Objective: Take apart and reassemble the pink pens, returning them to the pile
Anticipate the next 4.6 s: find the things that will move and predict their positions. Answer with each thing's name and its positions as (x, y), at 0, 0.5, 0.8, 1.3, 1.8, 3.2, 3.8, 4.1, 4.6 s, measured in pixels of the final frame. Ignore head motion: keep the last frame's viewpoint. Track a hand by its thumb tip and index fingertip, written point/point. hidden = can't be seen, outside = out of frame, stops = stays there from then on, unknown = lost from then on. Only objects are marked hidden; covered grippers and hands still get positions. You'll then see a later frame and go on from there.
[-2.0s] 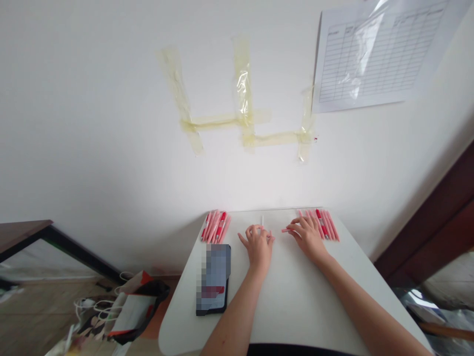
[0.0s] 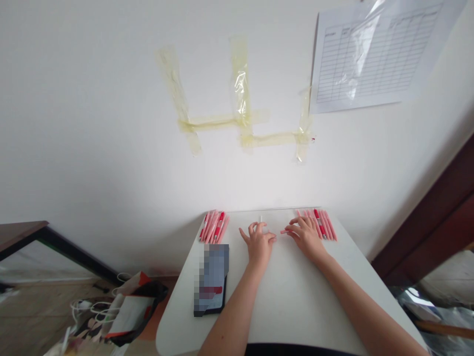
pink pen barrel: hidden hidden hidden (262, 231) (261, 232) (271, 234) (266, 232) (262, 229) (257, 227)
white pen refill: (261, 220) (261, 220) (261, 220) (261, 220) (261, 221) (280, 232) (279, 229) (278, 226) (278, 224)
left hand: (274, 241)/(276, 239) (273, 238)/(275, 236) (273, 239)/(274, 235) (263, 235)/(263, 230) (260, 232)/(258, 232) (269, 236)/(270, 235) (262, 235)/(263, 232) (257, 233)/(259, 230) (254, 231)/(255, 229)

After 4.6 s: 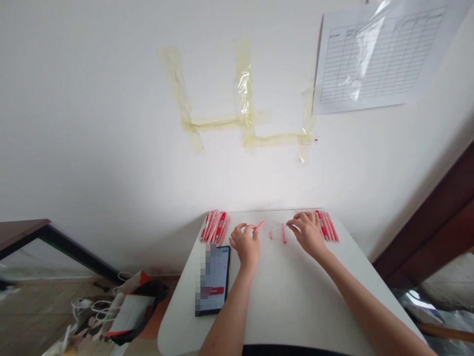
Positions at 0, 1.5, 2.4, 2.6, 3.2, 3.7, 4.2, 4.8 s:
pink pen barrel: (258, 227) (255, 228) (269, 233) (270, 234) (269, 234) (260, 229) (256, 233) (257, 233)
white pen refill: (279, 224) (267, 234) (266, 229) stops
left hand: (255, 231)/(256, 229) (252, 230)/(252, 230) (265, 235)/(267, 232) (266, 234)/(268, 231) (267, 234)/(270, 231) (258, 231)/(258, 230) (255, 231)/(253, 236) (256, 230)/(253, 237)
right hand: (290, 224)/(288, 225) (271, 227)/(264, 231) (281, 233)/(276, 230) (281, 235)/(276, 232) (282, 235)/(276, 233) (288, 230)/(282, 228) (286, 231)/(282, 226) (273, 236)/(271, 232)

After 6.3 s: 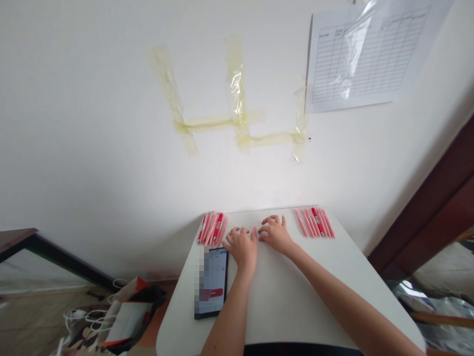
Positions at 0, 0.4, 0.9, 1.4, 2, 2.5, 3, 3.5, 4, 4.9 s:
white pen refill: (261, 229) (261, 230) (263, 232) (263, 232) (263, 232) (263, 232) (263, 232) (264, 230) (263, 227) (271, 228)
left hand: (252, 230)/(247, 233) (252, 230)/(248, 233) (252, 230)/(248, 233) (253, 233)/(252, 232) (257, 237)/(258, 234) (259, 237)/(259, 237) (256, 234)/(259, 237) (252, 232)/(254, 233) (252, 231)/(253, 232) (257, 233)/(259, 232)
right hand: (261, 237)/(258, 234) (260, 238)/(258, 233) (265, 227)/(263, 221) (291, 230)/(285, 226) (292, 231)/(286, 230) (293, 228)/(287, 227) (282, 221)/(273, 220) (264, 227)/(260, 232) (269, 221)/(265, 224) (282, 225)/(279, 227)

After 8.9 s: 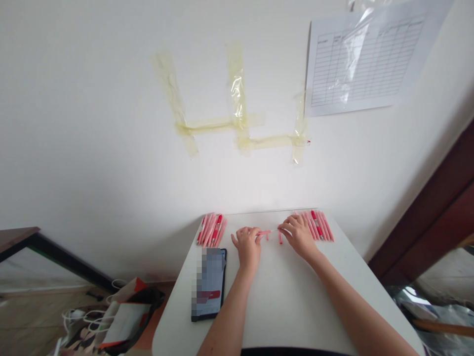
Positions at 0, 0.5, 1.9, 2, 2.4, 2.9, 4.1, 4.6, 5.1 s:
pink pen barrel: (263, 232) (265, 233) (257, 231) (256, 231) (251, 233) (254, 234) hidden hidden hidden
white pen refill: (274, 230) (275, 232) (266, 224) (263, 223) (254, 224) stops
left hand: (258, 238)/(261, 233) (260, 238)/(264, 234) (256, 235)/(257, 232) (254, 234)/(254, 233) (249, 236)/(249, 237) (252, 238)/(252, 237) (267, 238)/(267, 239) (260, 238)/(262, 237) (263, 237)/(265, 235)
right hand: (281, 229)/(279, 228) (278, 232)/(275, 226) (285, 226)/(280, 215) (286, 226)/(281, 215) (287, 227)/(280, 218) (284, 228)/(278, 221) (274, 238)/(269, 238) (274, 238)/(269, 240) (278, 232)/(275, 232)

